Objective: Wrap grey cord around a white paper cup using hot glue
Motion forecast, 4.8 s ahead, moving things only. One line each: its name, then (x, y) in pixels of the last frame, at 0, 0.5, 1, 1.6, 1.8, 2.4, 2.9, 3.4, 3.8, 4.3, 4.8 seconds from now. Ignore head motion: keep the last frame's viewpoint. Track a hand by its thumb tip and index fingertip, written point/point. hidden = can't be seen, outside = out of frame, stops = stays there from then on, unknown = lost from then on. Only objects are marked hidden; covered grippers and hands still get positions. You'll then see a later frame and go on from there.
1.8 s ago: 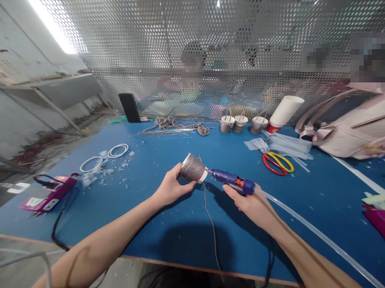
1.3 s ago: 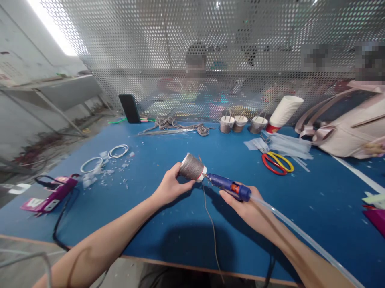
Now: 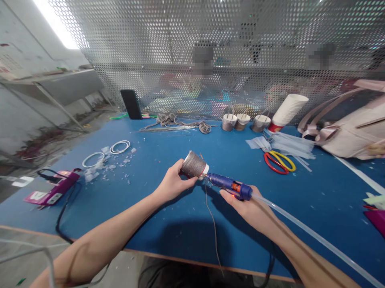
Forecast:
white paper cup wrapped in grey cord: (194, 165) (192, 165) (192, 166) (196, 170) (195, 170) (195, 168) (195, 168) (198, 177) stops
blue hot glue gun: (231, 186) (239, 162) (231, 162) stops
length of grey cord: (214, 222) (214, 222) (214, 222) (214, 222) (214, 225) (215, 226) (215, 226) (219, 232) stops
left hand: (197, 179)/(190, 174) (195, 176)/(189, 171) (195, 176)/(188, 172) (198, 181)/(195, 172) (198, 181)/(195, 170) (198, 180)/(192, 171) (198, 181)/(193, 167) (200, 187)/(200, 174) (202, 190)/(201, 175) (202, 190)/(199, 178) (202, 190)/(199, 179)
right hand: (221, 190)/(229, 201) (232, 162)/(230, 172) (225, 166)/(227, 166) (201, 184)/(208, 173) (203, 181)/(211, 175) (209, 180)/(212, 177) (204, 184)/(208, 176) (209, 185)/(207, 189) stops

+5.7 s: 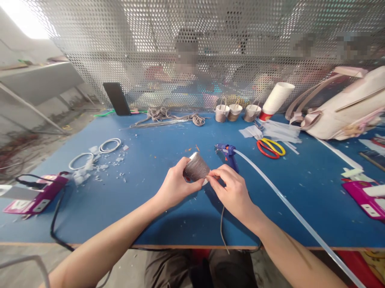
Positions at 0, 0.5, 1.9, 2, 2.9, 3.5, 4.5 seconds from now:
length of grey cord: (222, 216) (225, 215) (226, 210) stops
left hand: (202, 179)/(195, 172) (202, 179)/(194, 173) (197, 176)/(192, 175) (196, 176)/(191, 175) (194, 176)/(190, 175) (189, 172)/(191, 171) (204, 177)/(195, 159)
right hand: (210, 176)/(208, 180) (212, 174)/(210, 178) (214, 171)/(213, 177) (215, 171)/(214, 177) (215, 171)/(215, 177) (211, 173)/(213, 177) (209, 175)/(211, 180)

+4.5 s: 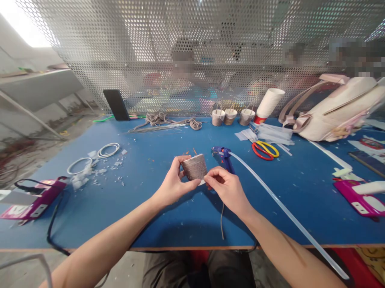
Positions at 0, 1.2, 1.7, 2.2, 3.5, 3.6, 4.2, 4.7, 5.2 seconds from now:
white paper cup wrapped in grey cord: (195, 168) (194, 165) (188, 159) (192, 160) (187, 157) stops
blue hot glue gun: (223, 154) (223, 154) (223, 154) (223, 156) (221, 171) (220, 173) (217, 176) stops
length of grey cord: (223, 210) (222, 210) (206, 206) stops
left hand: (200, 179)/(192, 162) (200, 179)/(191, 158) (193, 172)/(183, 154) (196, 174)/(187, 158) (193, 168)/(183, 158) stops
right hand: (205, 177)/(208, 182) (208, 181)/(208, 181) (221, 203)/(215, 203) (221, 165)/(223, 160) (216, 178)/(223, 188) (215, 180)/(221, 188) stops

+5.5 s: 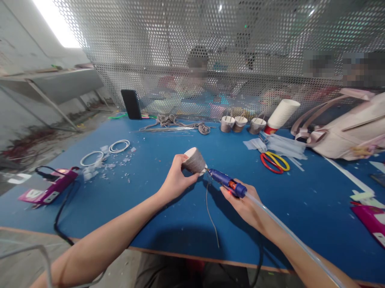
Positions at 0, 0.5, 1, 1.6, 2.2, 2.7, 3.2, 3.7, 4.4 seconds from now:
white paper cup wrapped in grey cord: (194, 162) (194, 162) (195, 162) (195, 162) (196, 163) (195, 163) (194, 161) (190, 156) (189, 154)
blue hot glue gun: (228, 182) (230, 182) (231, 184) (234, 181) (228, 186) (235, 179) (245, 163) (232, 165) (240, 170)
left hand: (199, 173)/(191, 162) (199, 174)/(192, 161) (199, 176)/(193, 160) (199, 176)/(194, 161) (200, 177)/(194, 162) (199, 177)/(194, 162) (196, 174)/(191, 158) (194, 168)/(187, 155) (193, 165)/(184, 157)
right hand: (222, 188)/(228, 196) (223, 188)/(230, 197) (224, 189)/(233, 198) (226, 187)/(237, 200) (223, 191)/(231, 201) (226, 184)/(235, 197) (236, 166)/(236, 178) (227, 167)/(226, 163) (201, 169)/(205, 166)

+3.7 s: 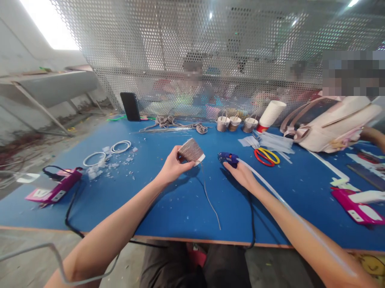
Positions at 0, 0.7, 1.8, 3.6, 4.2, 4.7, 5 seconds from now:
white paper cup wrapped in grey cord: (192, 152) (190, 151) (196, 157) (199, 160) (193, 157) (188, 156) (191, 165)
length of grey cord: (209, 201) (208, 199) (215, 198) (217, 197) (219, 198) (220, 198) (220, 203)
left hand: (196, 163)/(188, 151) (194, 160)/(186, 154) (200, 167)/(191, 159) (205, 167)/(197, 162) unknown
right hand: (225, 162)/(223, 159) (202, 164)/(205, 161) (205, 165)/(202, 167) (208, 162)/(207, 165) unknown

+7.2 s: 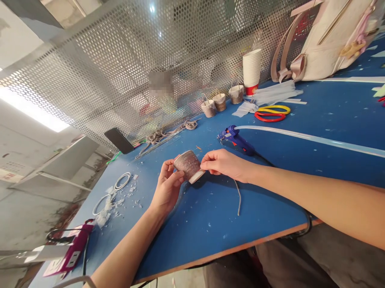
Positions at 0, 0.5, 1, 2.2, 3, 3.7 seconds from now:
length of grey cord: (238, 190) (241, 198) (241, 202) (241, 200) (241, 198) (239, 192)
left hand: (184, 173)/(177, 165) (191, 171)/(183, 167) (193, 170)/(187, 169) (196, 172)/(188, 171) (196, 172)/(188, 171) (193, 171)/(182, 161)
right hand: (200, 168)/(203, 170) (202, 178)/(202, 176) (203, 172)/(201, 177) (202, 169)/(203, 174) (201, 168)/(203, 173) (199, 167)/(203, 168)

